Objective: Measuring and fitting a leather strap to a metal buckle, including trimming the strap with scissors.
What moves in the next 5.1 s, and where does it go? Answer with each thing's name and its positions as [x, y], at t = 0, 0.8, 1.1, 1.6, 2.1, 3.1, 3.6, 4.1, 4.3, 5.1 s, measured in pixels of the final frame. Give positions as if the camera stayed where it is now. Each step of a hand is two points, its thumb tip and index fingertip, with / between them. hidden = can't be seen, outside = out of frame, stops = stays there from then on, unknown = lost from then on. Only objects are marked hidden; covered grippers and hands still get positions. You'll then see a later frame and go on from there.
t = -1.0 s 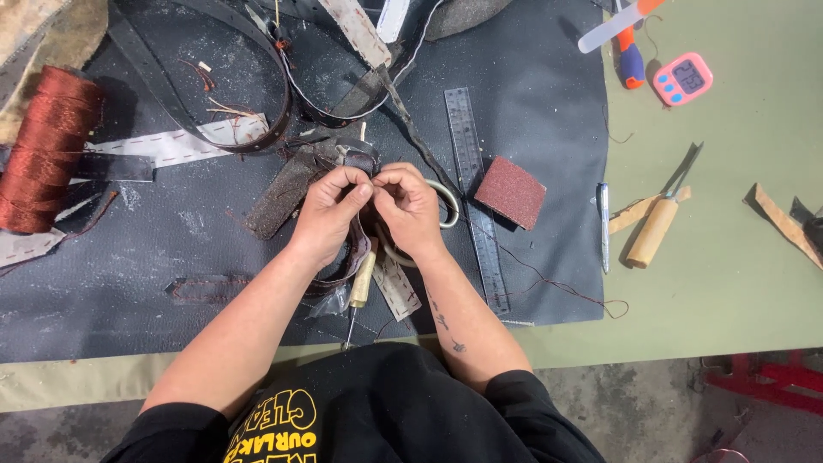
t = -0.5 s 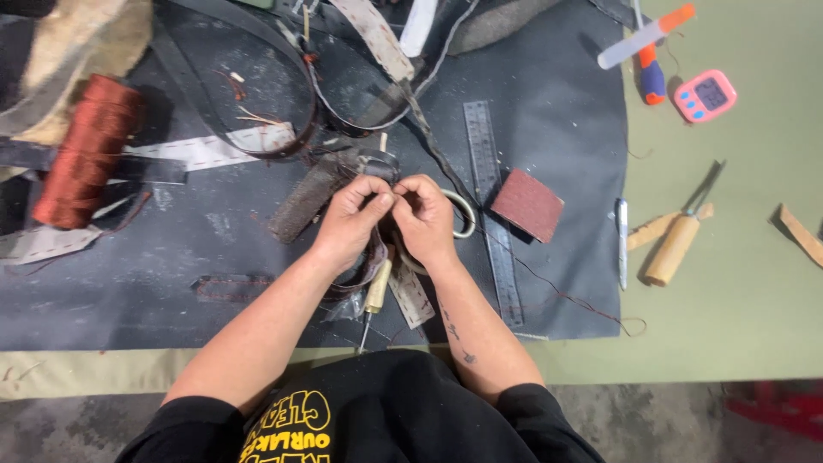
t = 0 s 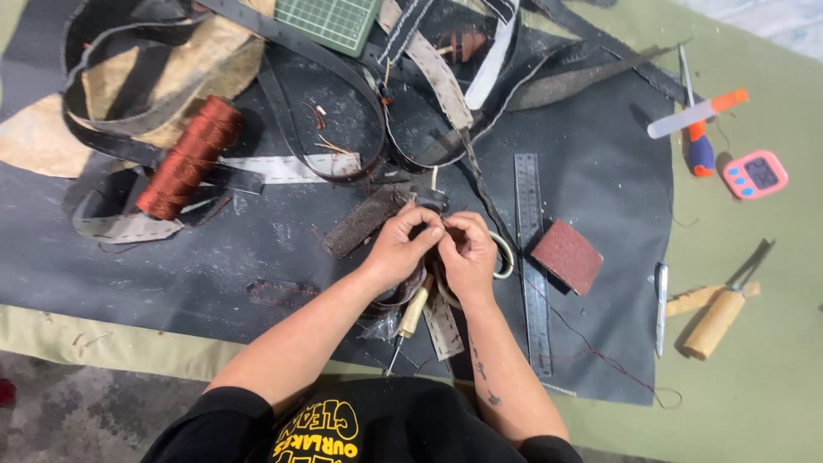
dark brown leather strap with metal buckle: [419, 270] [411, 263] [408, 263] [402, 254] [418, 246] [404, 252] [417, 262] [415, 270] stops
left hand: [445, 228]/[443, 230] [428, 212]/[428, 216] [425, 209]/[424, 213] [417, 197]/[414, 199] [421, 200]/[420, 206] [418, 205]/[416, 211] [432, 226]/[440, 198] [434, 228]/[444, 204] [437, 229]/[445, 206] [437, 222]/[438, 221]
right hand: [442, 229]/[444, 224] [435, 230]/[435, 229] [426, 236]/[440, 213] [464, 225]/[456, 240] [449, 223]/[445, 235] [464, 216]/[458, 230] [451, 221]/[456, 214] [449, 223]/[450, 225] [453, 220]/[454, 225] [460, 217]/[461, 223]

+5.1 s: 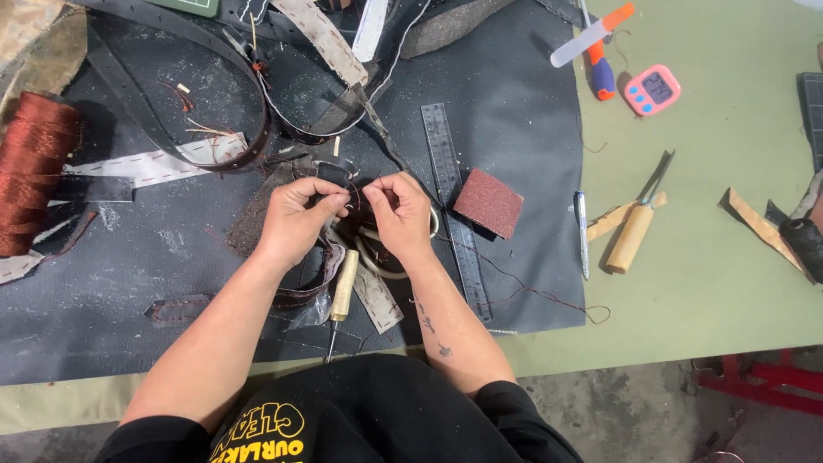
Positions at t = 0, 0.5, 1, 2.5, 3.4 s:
dark brown leather strap with metal buckle: [331, 250] [326, 247] [320, 237] [334, 248] [337, 257]
left hand: [344, 194]/[345, 193] [342, 193]/[343, 192] [329, 183]/[329, 167] [339, 209]/[344, 176] [351, 216]/[352, 174]
right hand: [367, 185]/[370, 191] [372, 184]/[374, 190] [376, 180]/[385, 182] [342, 202]/[353, 187] [361, 193]/[365, 194]

